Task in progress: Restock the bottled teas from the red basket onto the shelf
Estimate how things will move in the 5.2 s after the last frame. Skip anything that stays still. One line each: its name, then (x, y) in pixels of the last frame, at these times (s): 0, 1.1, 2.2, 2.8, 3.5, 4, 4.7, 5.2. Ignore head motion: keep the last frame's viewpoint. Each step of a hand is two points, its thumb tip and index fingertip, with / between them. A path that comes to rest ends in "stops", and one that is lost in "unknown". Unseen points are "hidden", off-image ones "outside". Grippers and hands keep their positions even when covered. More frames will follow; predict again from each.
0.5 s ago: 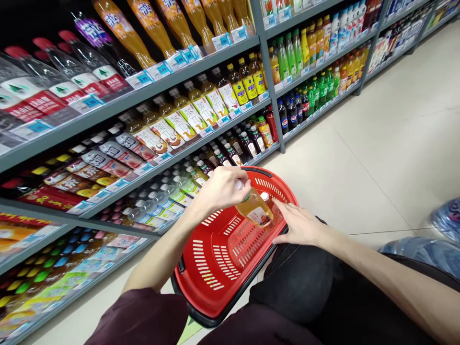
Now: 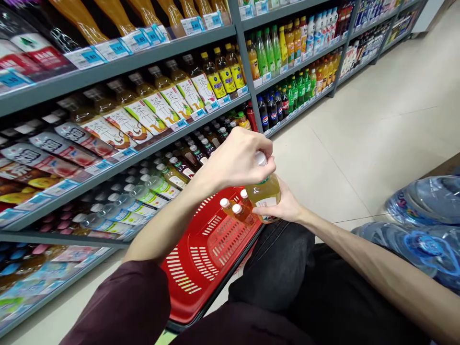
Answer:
left hand: (269, 160)/(265, 168) (260, 166)/(258, 173) (255, 177)/(263, 169) (251, 173)/(259, 167) (236, 173)/(257, 165) (260, 159)/(273, 159) (251, 167)/(265, 164) (249, 167)/(264, 161)
right hand: (252, 212)/(259, 184) (249, 211)/(257, 183) (248, 210)/(256, 178) (247, 208)/(257, 179) (248, 209)/(257, 182) (255, 200)/(262, 182) (252, 207)/(259, 182) (252, 208)/(258, 183)

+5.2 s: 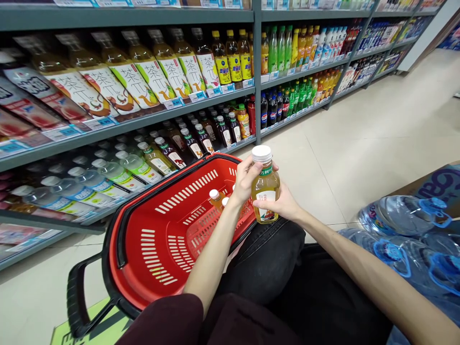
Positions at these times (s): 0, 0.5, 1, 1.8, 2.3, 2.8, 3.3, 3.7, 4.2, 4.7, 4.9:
yellow tea bottle with white cap: (264, 189) (264, 188) (265, 189) (270, 190) (279, 210) (285, 209) (281, 210) (272, 209) (266, 209) (260, 209) (258, 210)
left hand: (260, 163)/(271, 159) (259, 162)/(271, 159) (257, 163)/(267, 161) (266, 217)/(267, 191) (252, 217)/(282, 226) (265, 221)/(290, 216) (262, 232)/(285, 217) (252, 209)/(282, 219) (250, 207)/(275, 222) stops
right hand: (253, 204)/(260, 180) (252, 204)/(260, 182) (251, 203)/(259, 179) (285, 169)/(272, 168) (300, 165)/(290, 167) (292, 162)/(287, 168) (294, 161)/(283, 167) (292, 162)/(285, 167) (302, 155)/(282, 162) (303, 153)/(280, 156) (303, 152)/(279, 153)

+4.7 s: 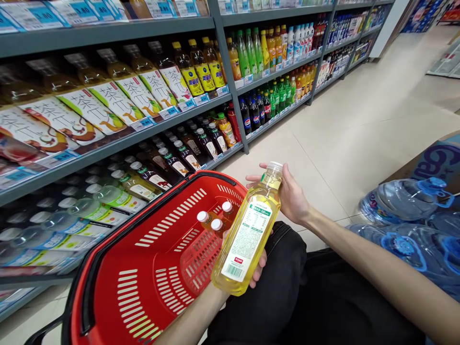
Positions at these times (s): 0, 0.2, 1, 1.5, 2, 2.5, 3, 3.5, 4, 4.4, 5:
yellow tea bottle with white cap: (248, 232) (245, 234) (248, 234) (254, 235) (268, 232) (269, 226) (268, 227) (273, 230) (272, 243) (278, 246) (271, 247)
left hand: (241, 232)/(274, 243) (239, 230)/(273, 239) (242, 230)/(277, 236) (233, 235)/(270, 248) (251, 253)/(279, 233) (250, 234)/(274, 230) (259, 251)/(255, 213) (257, 241)/(272, 222) (269, 264)/(267, 216) (263, 242)/(272, 221) (252, 239)/(265, 221)
right hand: (283, 161)/(260, 167) (282, 160)/(258, 163) (283, 159)/(259, 160) (281, 159)/(258, 165) (276, 161)/(265, 173) (260, 181)/(260, 179) (257, 183)/(259, 182) (270, 185)/(265, 182) (252, 203)/(258, 203) (269, 204)/(263, 200) (254, 198)/(258, 201)

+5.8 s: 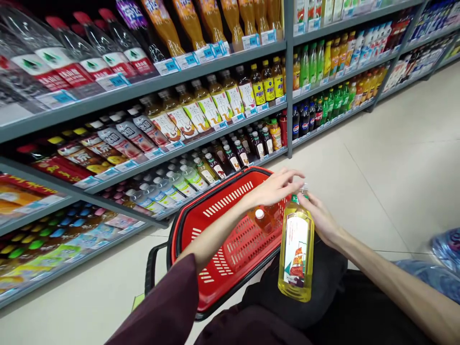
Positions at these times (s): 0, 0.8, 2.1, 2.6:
yellow tea bottle with white cap: (297, 246) (296, 246) (237, 201) (218, 161)
left hand: (304, 183)/(304, 182) (301, 195)/(297, 194) (227, 210)/(208, 193) (214, 166)/(212, 157)
right hand: (297, 193)/(290, 193) (288, 226)/(280, 214) (290, 258)/(279, 233) (287, 253)/(279, 233)

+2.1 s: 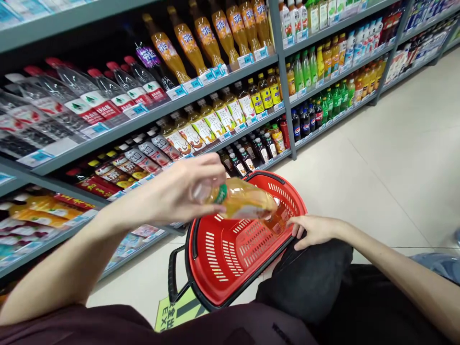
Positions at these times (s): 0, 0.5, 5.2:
yellow tea bottle with white cap: (237, 198) (223, 168) (215, 174)
left hand: (228, 206)/(214, 194) (220, 173)/(218, 165) (220, 162)/(221, 161)
right hand: (295, 252)/(284, 231) (291, 248)/(284, 231) (279, 219)/(279, 224)

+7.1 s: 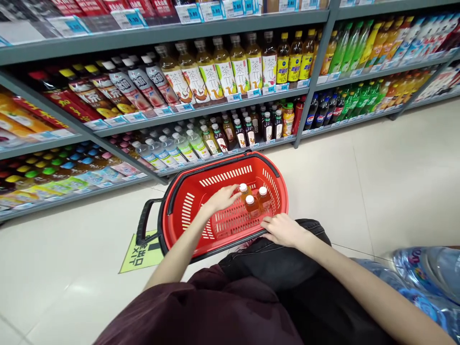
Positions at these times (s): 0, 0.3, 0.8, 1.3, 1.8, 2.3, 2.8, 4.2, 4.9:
yellow tea bottle with white cap: (246, 194) (248, 193) (242, 195) (232, 183) (273, 216) (288, 212) (284, 211) stops
left hand: (240, 194)/(239, 191) (246, 191)/(248, 184) (242, 190)/(238, 188) (229, 172)/(228, 172) (257, 194)/(255, 186) (274, 217)/(289, 207) (277, 221)/(284, 200) (280, 212)/(287, 202) (279, 212)/(289, 204)
right hand: (263, 236)/(264, 228) (265, 235)/(265, 224) (265, 235)/(264, 224) (259, 229)/(261, 215) (254, 235)/(259, 199) (297, 190)/(276, 191) (307, 182)/(287, 188) stops

